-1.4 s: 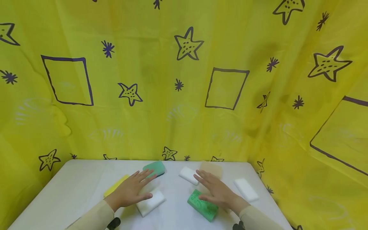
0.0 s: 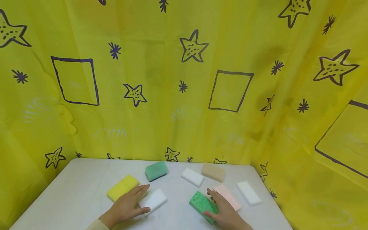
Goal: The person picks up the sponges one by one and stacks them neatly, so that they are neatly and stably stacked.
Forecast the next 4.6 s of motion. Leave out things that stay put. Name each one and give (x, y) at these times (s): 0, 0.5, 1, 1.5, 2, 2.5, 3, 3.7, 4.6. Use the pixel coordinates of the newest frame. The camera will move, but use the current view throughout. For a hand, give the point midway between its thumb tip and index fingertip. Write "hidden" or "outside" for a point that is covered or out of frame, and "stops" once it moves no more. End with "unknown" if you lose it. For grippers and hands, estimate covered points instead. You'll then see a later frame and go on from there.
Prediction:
left hand: (152, 197) (151, 200) (152, 201) (152, 204) stops
right hand: (207, 201) (208, 204) (207, 206) (207, 209) unknown

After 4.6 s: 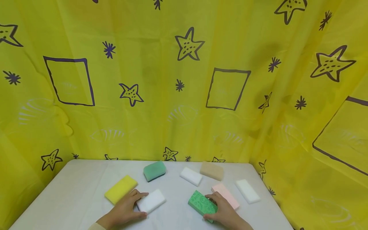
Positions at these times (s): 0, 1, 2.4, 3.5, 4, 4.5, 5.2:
white rectangular sponge: (151, 201) (155, 203) (168, 219) (173, 223) stops
left hand: (151, 205) (154, 207) (166, 222) stops

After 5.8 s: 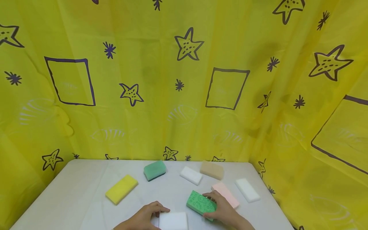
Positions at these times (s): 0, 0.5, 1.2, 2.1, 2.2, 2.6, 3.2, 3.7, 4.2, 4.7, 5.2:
bright green patterned sponge: (201, 204) (199, 204) (194, 206) (186, 210) (185, 211) (182, 214) (178, 216) (177, 218) (175, 218) stops
right hand: (204, 206) (202, 205) (197, 207) (188, 211) (187, 212) (185, 215) (181, 217) (180, 219) (178, 219) stops

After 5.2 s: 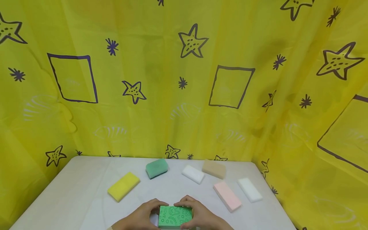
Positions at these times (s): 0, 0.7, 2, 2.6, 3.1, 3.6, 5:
right hand: (178, 217) (177, 218) (178, 217) (179, 217) (185, 212) (214, 194) (232, 198)

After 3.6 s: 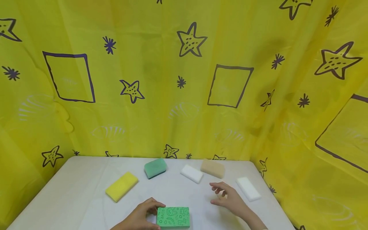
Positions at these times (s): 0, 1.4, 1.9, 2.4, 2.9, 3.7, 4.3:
right hand: (213, 193) (230, 197) stops

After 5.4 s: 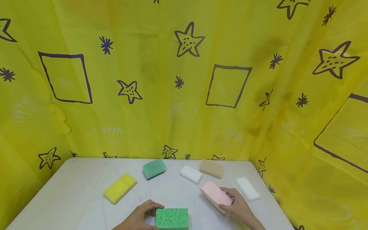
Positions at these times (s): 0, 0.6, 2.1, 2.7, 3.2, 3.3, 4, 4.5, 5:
bright green patterned sponge: (172, 218) (172, 218) hidden (172, 218) (172, 219) (172, 219) (172, 221) (171, 225) (171, 228)
pink sponge: (216, 195) (213, 195) (200, 199) (195, 200) (189, 203) (188, 204) (179, 208) (175, 213) (173, 215)
right hand: (222, 198) (218, 197) (205, 201) (200, 204) (195, 205) (194, 206) (185, 209) (181, 213) (179, 215)

